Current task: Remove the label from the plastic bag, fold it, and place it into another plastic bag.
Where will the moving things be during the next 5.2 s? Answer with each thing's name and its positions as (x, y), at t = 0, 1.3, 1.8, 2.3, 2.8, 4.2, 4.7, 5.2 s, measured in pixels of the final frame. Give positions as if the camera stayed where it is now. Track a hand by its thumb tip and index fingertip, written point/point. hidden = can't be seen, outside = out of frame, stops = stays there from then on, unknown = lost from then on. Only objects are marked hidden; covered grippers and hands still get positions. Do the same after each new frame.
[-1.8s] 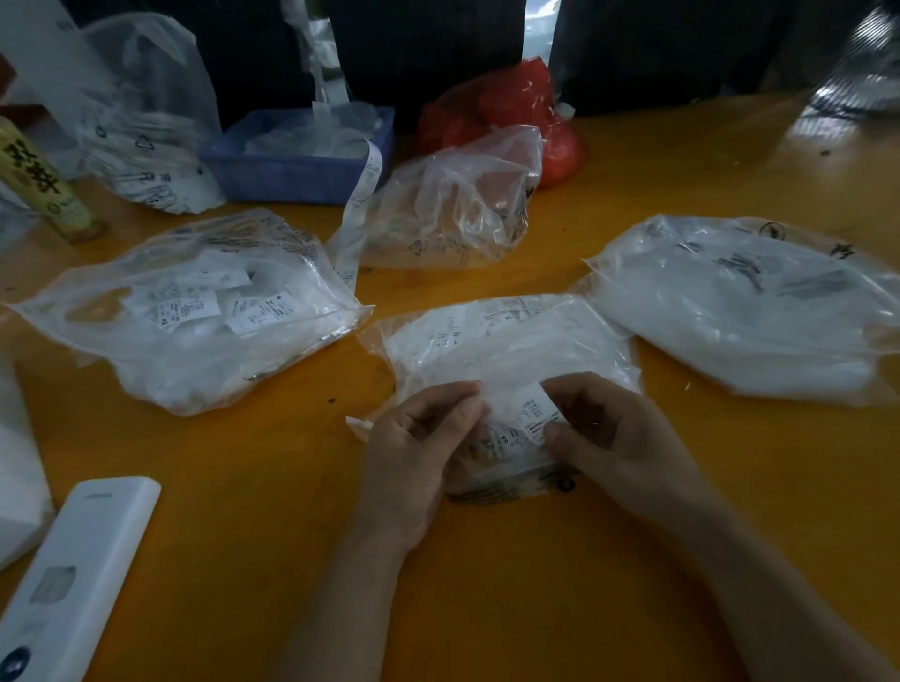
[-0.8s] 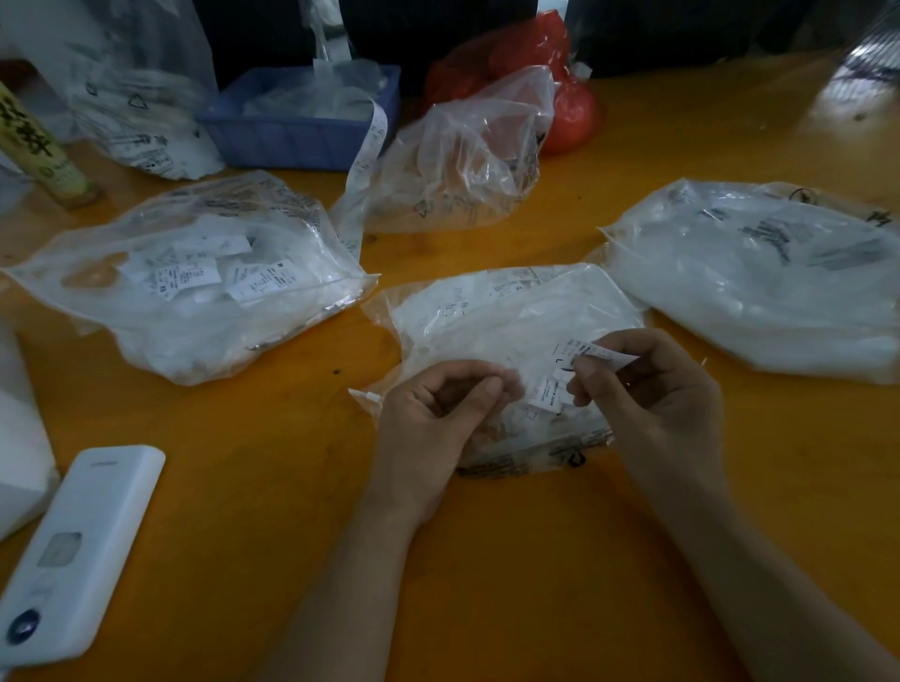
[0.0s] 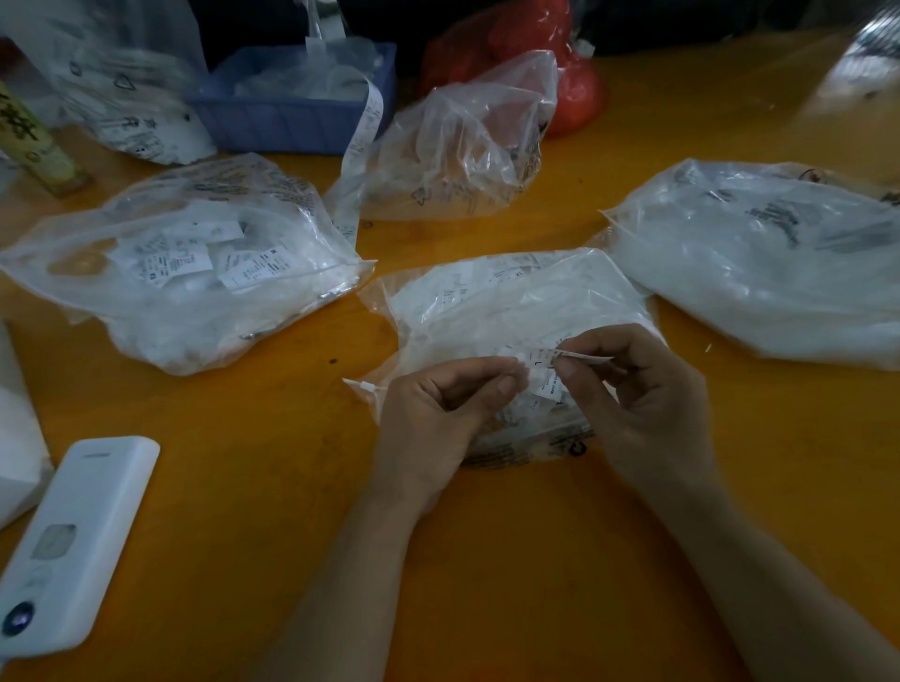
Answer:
white printed label: (565, 356) (545, 366) (540, 377) (534, 371) (538, 365) hidden hidden hidden
left hand: (513, 375)/(514, 360) (511, 377)/(517, 354) (513, 374)/(508, 360) (514, 363)/(506, 348) (514, 372)/(509, 354) (510, 347)/(506, 336) (530, 384)/(528, 363) (531, 367)/(530, 365)
right hand: (561, 359)/(566, 348) (557, 367)/(553, 348) (554, 370)/(550, 351) (539, 374)/(551, 348) (572, 354)/(573, 349) (549, 369)/(550, 366) (773, 237)/(762, 230) (799, 205)/(793, 217)

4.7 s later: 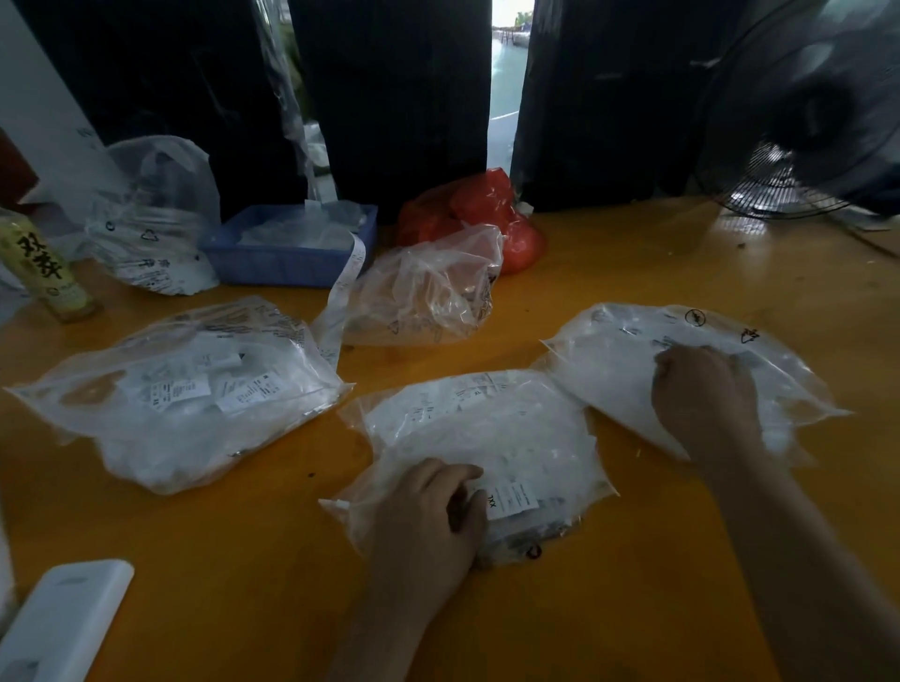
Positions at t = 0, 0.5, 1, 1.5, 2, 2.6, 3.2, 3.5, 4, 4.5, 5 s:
white XXL size label: (509, 499) (509, 499) (509, 499) (509, 499) (509, 499) (513, 462) (523, 448) (523, 448) (509, 455) (514, 454) (505, 462)
left hand: (486, 491)/(484, 472) (483, 477)/(484, 474) (471, 486)/(472, 454) (427, 459)/(428, 454) (427, 458)/(430, 447) (429, 464)/(439, 450) (444, 470)/(454, 458) (451, 472)/(458, 451) stops
right hand: (666, 363)/(660, 356) (675, 342)/(675, 350) (489, 489)/(483, 463) (495, 474)/(490, 465) (498, 481)/(509, 481) (499, 452)/(514, 427) (505, 452)/(521, 430) (509, 451)/(514, 443) (508, 459)/(511, 448) (508, 458)/(509, 446) (499, 464)/(498, 448)

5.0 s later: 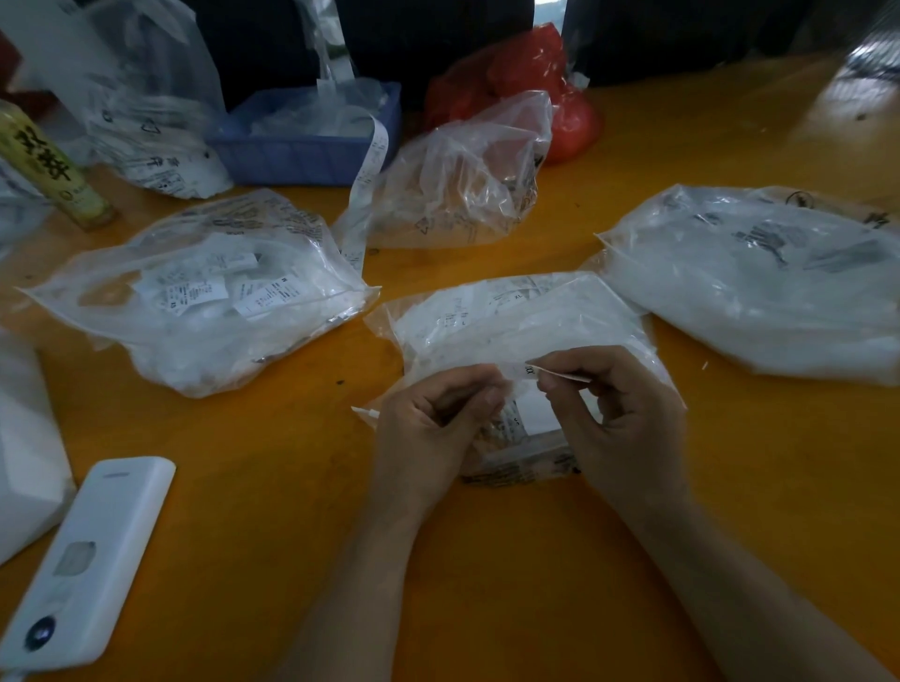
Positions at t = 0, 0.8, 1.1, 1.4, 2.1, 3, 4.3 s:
white XXL size label: (551, 373) (549, 371) (552, 372) (532, 384) (518, 381) (244, 288) (208, 271)
left hand: (492, 382)/(493, 360) (498, 395)/(502, 366) (497, 390)/(498, 366) (497, 388)/(498, 361) (488, 382)/(486, 354) (247, 260)/(250, 261) (520, 397)/(533, 364)
right hand: (548, 372)/(547, 353) (545, 369)/(548, 352) (548, 371)/(547, 358) (534, 376)/(526, 351) (553, 366)/(554, 353) (527, 414)/(536, 379) (771, 246)/(759, 271)

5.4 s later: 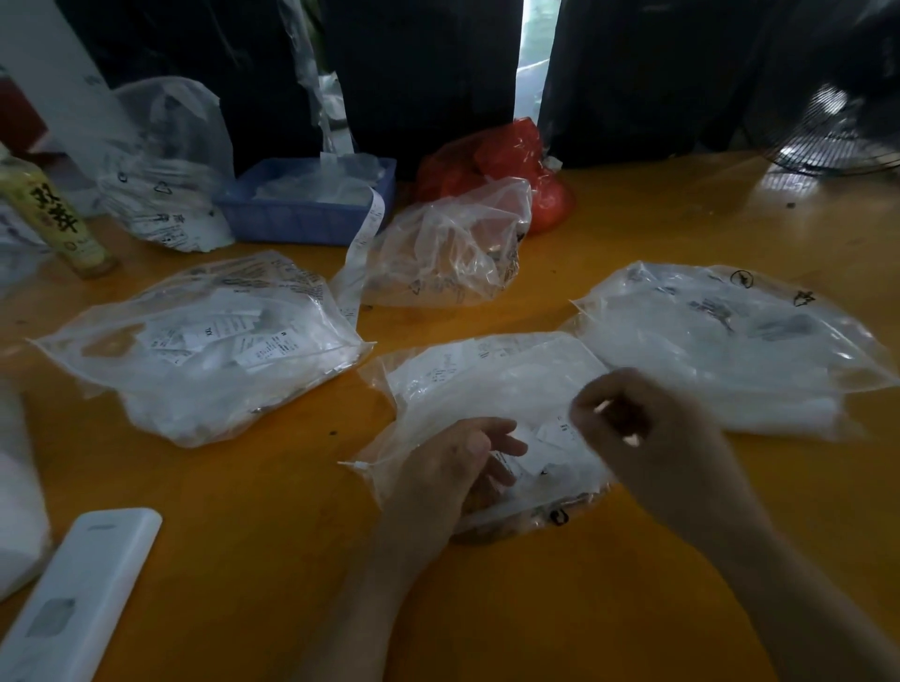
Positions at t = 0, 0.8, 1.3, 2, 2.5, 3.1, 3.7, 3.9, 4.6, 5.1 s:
white printed label: hidden hidden hidden hidden hidden hidden hidden hidden (522, 369) (522, 416)
left hand: (482, 420)/(514, 422) (505, 455)/(492, 423) (504, 451)/(489, 440) (504, 449)/(510, 444) (474, 435)/(484, 428) (470, 425)/(484, 418) (469, 433)/(483, 419) (469, 432)/(481, 416) (466, 426)/(481, 414) (471, 434)/(485, 419)
right hand: (574, 422)/(573, 416) (528, 434)/(526, 448) (520, 463)/(519, 434) (531, 445)/(527, 452) (512, 448)/(525, 415) (513, 454)/(516, 443) (513, 467)/(523, 422) (514, 462)/(523, 433) (528, 398)/(543, 365) (545, 406)/(537, 401)

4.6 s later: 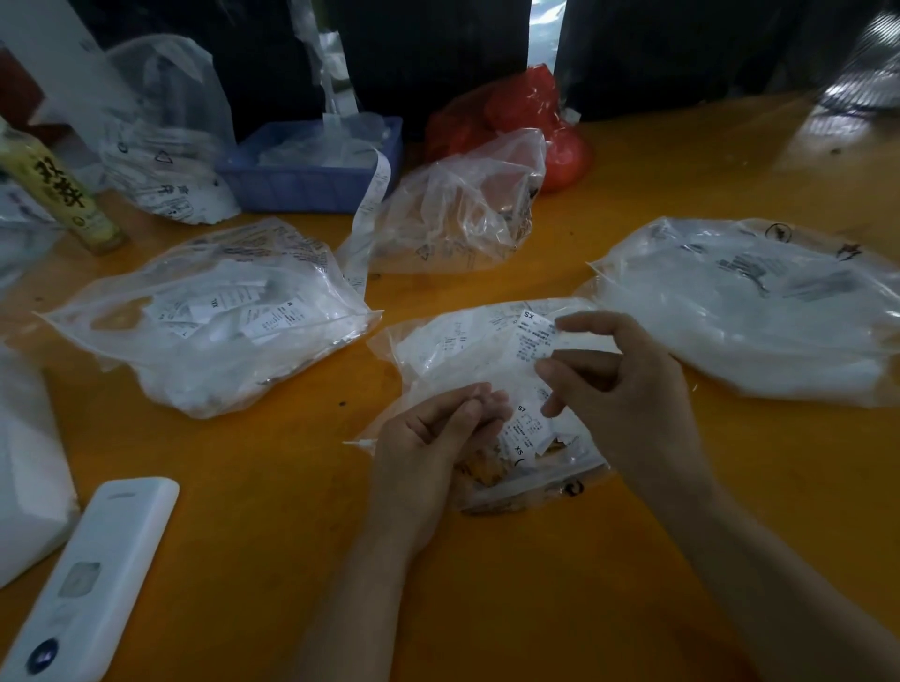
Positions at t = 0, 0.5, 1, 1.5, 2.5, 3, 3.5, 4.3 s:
white printed label: (534, 335) (535, 384) (526, 396) (529, 395) (511, 413) (509, 407) (236, 314) hidden
left hand: (475, 394)/(491, 382) (481, 403)/(496, 388) (489, 409)/(502, 390) (492, 409)/(504, 394) (483, 405)/(494, 382) (497, 407)/(493, 375) (221, 310)/(221, 286) (404, 322)/(425, 336)
right hand: (541, 365)/(557, 330) (559, 374)/(551, 368) (551, 382)/(540, 371) (556, 380)/(546, 369) (516, 411)/(524, 387) (526, 404)/(530, 395) (559, 383)/(557, 381) (728, 303)/(739, 292)

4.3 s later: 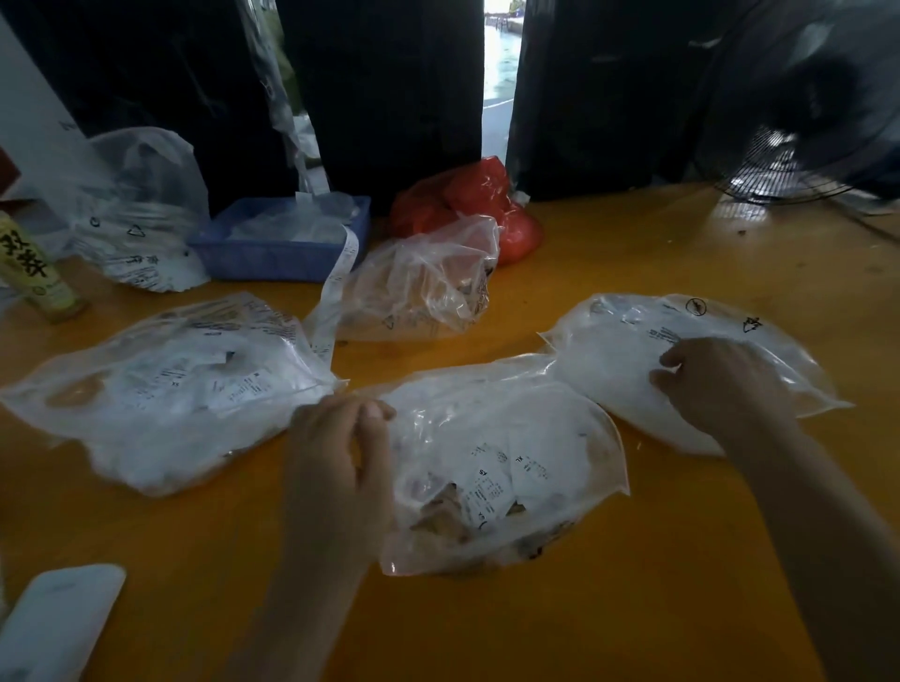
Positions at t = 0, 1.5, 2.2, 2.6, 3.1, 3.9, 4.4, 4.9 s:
left hand: (366, 398)/(387, 408) (453, 495)/(456, 460) (475, 492)/(466, 465) (448, 469)/(439, 454) (426, 447)/(439, 438) (443, 477)/(442, 457) (442, 472)/(450, 459) (446, 479)/(454, 459)
right hand: (658, 368)/(667, 358) (482, 489)/(475, 463) (495, 484)/(495, 484) (498, 471)/(497, 454) (475, 504)/(479, 468) (506, 456)/(503, 449) (504, 460)/(505, 449) (490, 469)/(492, 460)

